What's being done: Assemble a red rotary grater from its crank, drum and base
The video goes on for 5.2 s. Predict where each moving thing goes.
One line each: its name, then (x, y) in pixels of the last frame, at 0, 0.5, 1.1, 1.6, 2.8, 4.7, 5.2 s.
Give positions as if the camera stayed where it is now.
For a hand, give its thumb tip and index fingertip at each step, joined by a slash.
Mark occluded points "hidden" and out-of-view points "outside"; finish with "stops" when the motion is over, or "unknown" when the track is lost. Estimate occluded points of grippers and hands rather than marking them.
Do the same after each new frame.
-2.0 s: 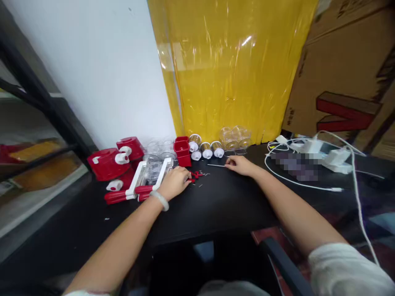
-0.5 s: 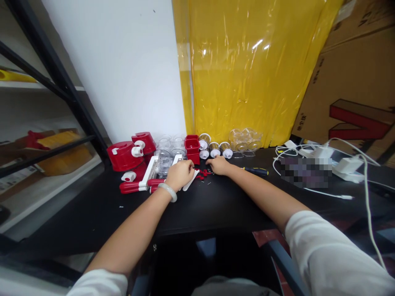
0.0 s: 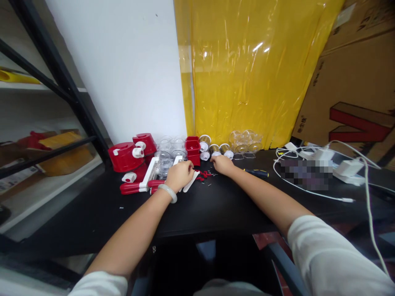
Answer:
white crank arm with red grip: (179, 160) (179, 160) (179, 160) (179, 160) (175, 169) (195, 165) (202, 169)
left hand: (191, 169)/(193, 169) (191, 169)/(193, 169) (199, 177)/(201, 175) (195, 169)/(194, 167) (179, 169)/(170, 170) (200, 158)/(200, 167) (206, 161)/(209, 162)
right hand: (214, 163)/(211, 162) (216, 162)/(212, 162) (219, 170)/(212, 170) (213, 170)/(213, 171) (214, 174)/(213, 175) (214, 165)/(215, 163) (213, 168)/(213, 163)

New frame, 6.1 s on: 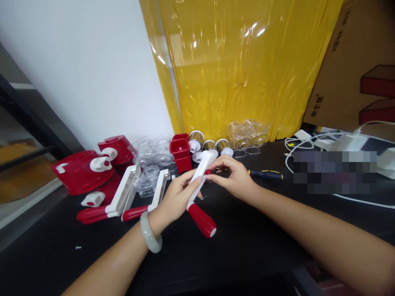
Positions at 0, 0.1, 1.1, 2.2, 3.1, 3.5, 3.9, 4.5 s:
white crank arm with red grip: (198, 183) (198, 184) (203, 185) (194, 195) (202, 173) stops
left hand: (204, 178)/(208, 173) (204, 179)/(208, 173) (207, 183)/(209, 175) (201, 192)/(209, 215) (205, 187)/(201, 183) (202, 183)/(197, 181) stops
right hand: (206, 177)/(209, 172) (206, 177)/(209, 171) (206, 183)/(210, 155) (207, 183)/(212, 165) unknown

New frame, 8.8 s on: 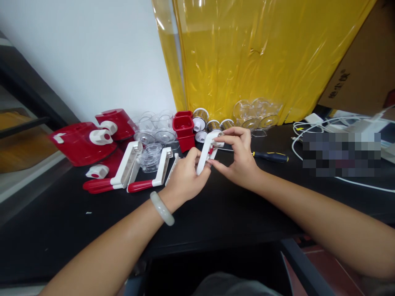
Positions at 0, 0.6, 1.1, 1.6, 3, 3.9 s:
right hand: (213, 159)/(213, 140) (210, 160)/(211, 136) (210, 160)/(221, 127) (209, 163)/(212, 140) stops

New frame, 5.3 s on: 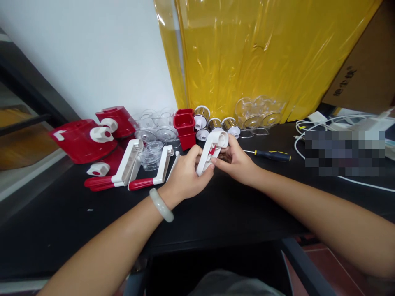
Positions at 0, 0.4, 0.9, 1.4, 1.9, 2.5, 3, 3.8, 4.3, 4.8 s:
white crank arm with red grip: (209, 150) (193, 145) (174, 135) (172, 133) (169, 129) (173, 132) (197, 153) (206, 166) (206, 168) (207, 170)
small red latch button: (212, 151) (194, 133) (174, 124) (172, 122) hidden hidden (196, 154) (208, 164) (209, 166) (210, 169)
flat white crank cover plate: hidden hidden (182, 171) (182, 171) (184, 171) (199, 141) (228, 139) (225, 162) (221, 168) (220, 172)
tiny metal spring: hidden (225, 136) (208, 158) hidden hidden hidden hidden hidden hidden hidden
left hand: (213, 165)/(206, 163) (196, 143)/(196, 142) (178, 132)/(178, 130) (168, 130)/(172, 142) (174, 135)/(175, 127) (185, 143)/(170, 123) (209, 162)/(203, 147) (219, 171)/(210, 152) (221, 174)/(212, 152) (222, 176)/(211, 153)
right hand: (211, 159)/(212, 136) (229, 132)/(226, 130) (213, 160)/(209, 161) (191, 159)/(193, 154) (182, 166)/(188, 152) (200, 147)/(197, 143) (236, 154)/(217, 131) (219, 177)/(213, 148) (220, 180)/(209, 154) (221, 180)/(209, 158)

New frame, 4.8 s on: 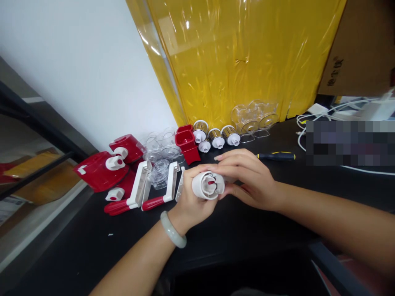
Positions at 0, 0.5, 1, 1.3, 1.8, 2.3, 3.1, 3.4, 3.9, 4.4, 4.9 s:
white crank arm with red grip: (208, 185) (209, 186) (192, 160) (195, 158) (194, 163) (194, 169) (194, 169) (194, 168) (192, 164) (213, 163) (213, 164)
flat white crank cover plate: (221, 185) (212, 172) (205, 162) (205, 163) (205, 166) (205, 171) (206, 172) (206, 170) (203, 167) (209, 172) (210, 172)
left hand: (224, 188)/(209, 168) (227, 190)/(209, 169) (205, 164)/(199, 150) (203, 163)/(195, 143) (208, 169)/(206, 154) (214, 175)/(212, 159) (212, 176)/(210, 160) (212, 175)/(210, 161) (210, 168)/(207, 158) (212, 175)/(208, 174) (212, 174)/(206, 178)
right hand: (221, 193)/(206, 175) (220, 192)/(208, 175) (221, 162)/(216, 143) (213, 179)/(209, 166) (214, 177)/(212, 170) (216, 174)/(211, 169) (216, 176)/(212, 171) (217, 177)/(213, 171) (213, 180)/(210, 167) (217, 178)/(216, 131) (217, 174)/(212, 151)

